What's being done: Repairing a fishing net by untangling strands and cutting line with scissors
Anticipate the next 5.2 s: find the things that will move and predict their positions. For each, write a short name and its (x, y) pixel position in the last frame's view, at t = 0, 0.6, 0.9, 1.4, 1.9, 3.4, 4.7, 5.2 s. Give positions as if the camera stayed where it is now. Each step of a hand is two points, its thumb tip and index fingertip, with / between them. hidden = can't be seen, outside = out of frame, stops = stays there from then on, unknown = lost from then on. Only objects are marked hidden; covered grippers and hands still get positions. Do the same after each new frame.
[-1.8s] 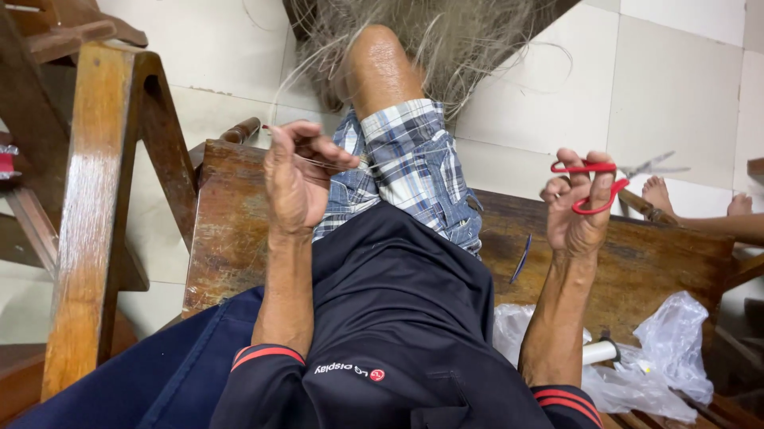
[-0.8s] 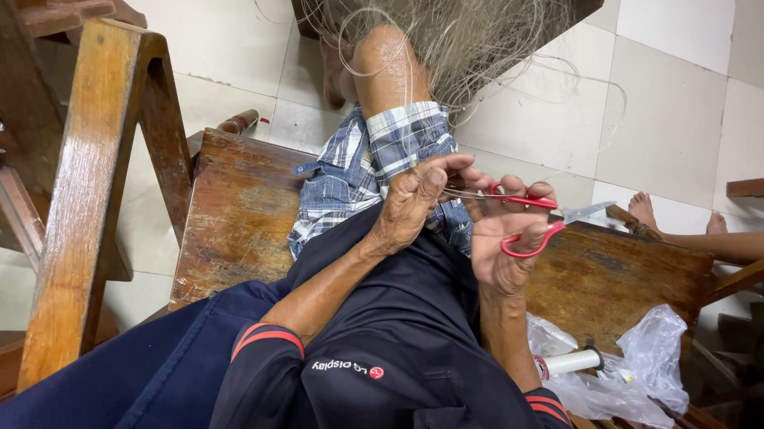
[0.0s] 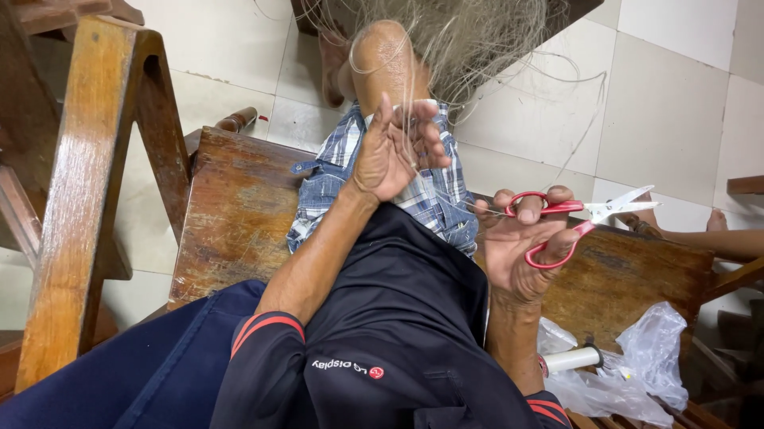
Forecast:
red-handled scissors: (578, 219) (541, 176) (546, 169) (587, 180) (613, 185) (639, 178) outside outside
clear fishing line strand: (444, 195) (413, 186) (414, 195) (450, 192) (451, 182) (338, 133) (569, 219) (592, 219)
left hand: (382, 97)/(436, 107) (316, 123)/(332, 125) (355, 148)/(361, 148) (371, 152)/(381, 159) (364, 146)/(375, 141) unknown
right hand: (575, 236)/(558, 195) (549, 183)/(528, 157) (552, 173)/(531, 152) (595, 184)/(575, 158) (621, 191)/(602, 164) (643, 186)/(623, 158) outside outside

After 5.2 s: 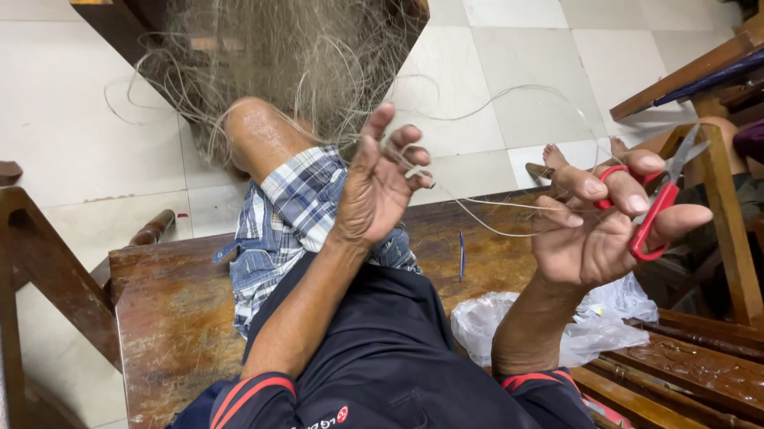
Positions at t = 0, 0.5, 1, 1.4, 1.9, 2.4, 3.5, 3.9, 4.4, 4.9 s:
red-handled scissors: (659, 187) (562, 153) (507, 152) (507, 154) (502, 159) (499, 162) (488, 159) (495, 175) (487, 193) (512, 186)
clear fishing line strand: (463, 203) (414, 228) (370, 238) (384, 243) (387, 212) (383, 207) (376, 222) (368, 218) (341, 214) (336, 217)
left hand: (373, 139)/(394, 111) (363, 232)/(371, 162) (303, 219)/(320, 209) (360, 235)/(341, 202) (354, 224)/(349, 202) (346, 217)/(349, 210) (345, 221)/(343, 217) (333, 213)/(330, 207) (322, 211)/(317, 204) (319, 212)/(317, 207)
right hand: (704, 213)/(653, 166) (589, 160)/(551, 135) (521, 159)/(489, 134) (520, 162)/(489, 136) (507, 165)/(480, 145) (503, 170)/(477, 149) (510, 188)/(455, 166) (521, 212)/(465, 187) (500, 224)/(453, 191) (477, 197)/(482, 175)

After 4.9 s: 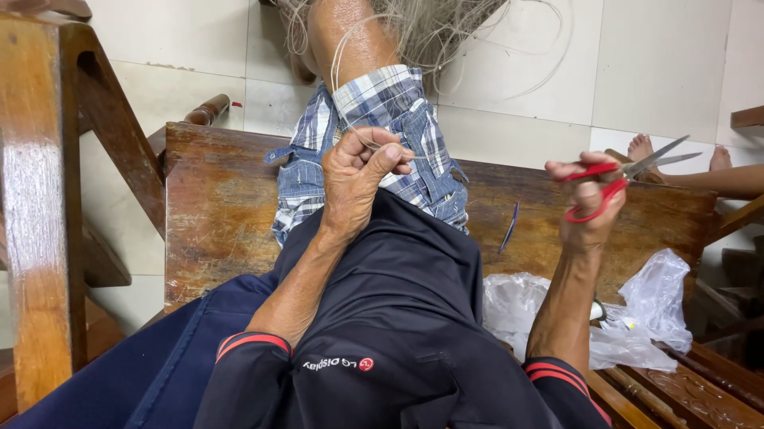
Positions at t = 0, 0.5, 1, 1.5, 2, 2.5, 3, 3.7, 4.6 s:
red-handled scissors: (618, 176) (490, 183) (479, 171) (477, 170) (485, 175) (492, 182) (484, 189) (478, 189) (479, 199)
clear fishing line strand: (413, 157) (423, 158) (431, 157) (430, 156) (432, 150) (424, 155) (441, 167) (442, 171) (447, 175)
left hand: (397, 147)/(395, 140) (413, 150)/(410, 143) (422, 150)/(419, 145) (421, 147)/(422, 143) (416, 144)/(417, 142) (399, 142)/(401, 137) (412, 152)/(413, 144) (416, 155)/(417, 148) (422, 161)/(422, 153)
right hand: (570, 178)/(585, 154) (488, 179)/(496, 154) (488, 171)/(494, 145) (483, 168)/(484, 148) (467, 176)/(486, 154) (466, 185)/(497, 158) (455, 198)/(483, 165) (448, 196)/(475, 171) (446, 207)/(476, 180)

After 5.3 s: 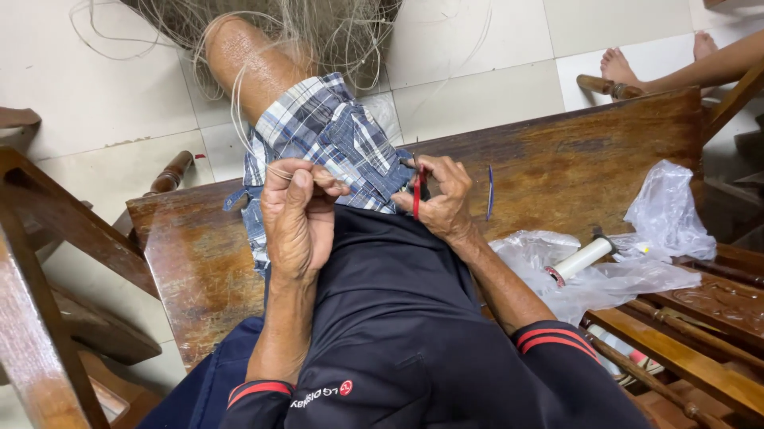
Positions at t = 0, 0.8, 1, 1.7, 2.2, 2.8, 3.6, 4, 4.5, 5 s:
red-handled scissors: (418, 184) (412, 166) (411, 167) (406, 166) (434, 160) (431, 159) (421, 167) (416, 165) (424, 166) (438, 204)
clear fishing line strand: (339, 181) (325, 186) (326, 185) (323, 186) (319, 187) (317, 185) (306, 184) (318, 189) (322, 191) (379, 191)
left hand: (304, 174)/(305, 165) (294, 180)/(298, 169) (296, 181)/(299, 169) (295, 181)/(298, 169) (287, 179)/(292, 169) (289, 179)/(293, 168) (278, 178)/(282, 166) (288, 182)/(293, 171) (295, 182)/(299, 173) (355, 188)/(352, 179)
right hand: (389, 194)/(411, 161) (385, 193)/(406, 148) (384, 191)/(404, 148) (381, 180)/(397, 153) (401, 175)/(415, 153) (397, 175)/(412, 148) (392, 176)/(412, 148) (386, 175)/(409, 142) (395, 171)/(416, 141) (411, 244)/(405, 177)

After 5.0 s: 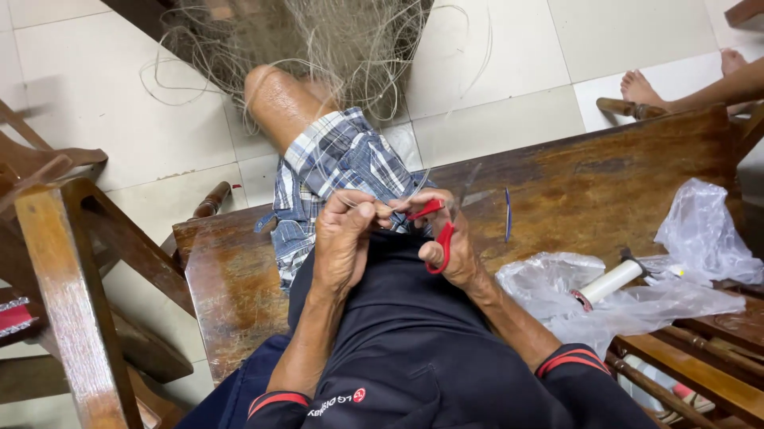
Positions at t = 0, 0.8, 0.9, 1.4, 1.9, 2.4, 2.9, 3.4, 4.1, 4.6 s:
red-handled scissors: (446, 219) (487, 208) (499, 205) (562, 191) (627, 154) (589, 130) (592, 107) (610, 91) (594, 97) (581, 94)
clear fishing line strand: (392, 209) (396, 220) (400, 219) (413, 190) (388, 172) (378, 168) (362, 164) (359, 168) (376, 161) (366, 156)
left hand: (370, 206)/(368, 199) (371, 187)/(372, 177) (370, 182)/(371, 171) (350, 137)/(353, 126) (239, 124)/(258, 123) (254, 160)/(260, 156) (225, 174)/(235, 168) (189, 201)/(202, 196) (242, 193)/(257, 185) (252, 184)/(257, 183)
right hand: (420, 256)/(416, 196) (464, 242)/(451, 194) (472, 236)/(461, 191) (545, 225)/(522, 174) (631, 176)/(587, 132) (584, 137)/(559, 113) (591, 113)/(560, 87) (607, 99)/(575, 74) (590, 102)/(563, 83) (575, 98)/(547, 79)

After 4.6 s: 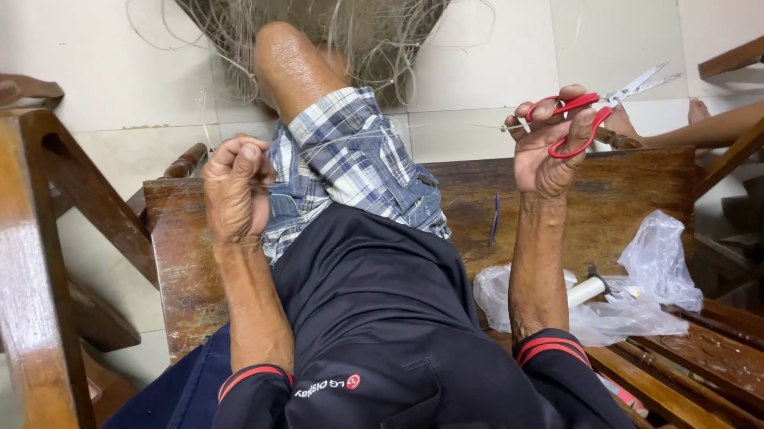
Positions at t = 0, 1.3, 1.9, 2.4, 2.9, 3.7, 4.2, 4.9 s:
red-handled scissors: (600, 107) (499, 124) (386, 163) (446, 113) (504, 117) (511, 96) (448, 134) (407, 195)
clear fishing line strand: (382, 133) (349, 141) (301, 177) (322, 177) (346, 164) (341, 162) (323, 182) (296, 195)
left hand: (256, 143)/(260, 144) (200, 147)/(212, 150) (207, 162)/(224, 162) (223, 156)/(238, 158) (224, 136)/(238, 139) (218, 175)/(231, 164) (189, 175)/(214, 173) (194, 179)/(221, 177)
right hand: (595, 110)/(570, 87) (489, 125)/(474, 115) (399, 192)/(353, 154) (469, 145)/(408, 99) (519, 137)/(476, 99) (523, 110)/(483, 80) (457, 145)/(421, 125) (412, 253)/(374, 192)

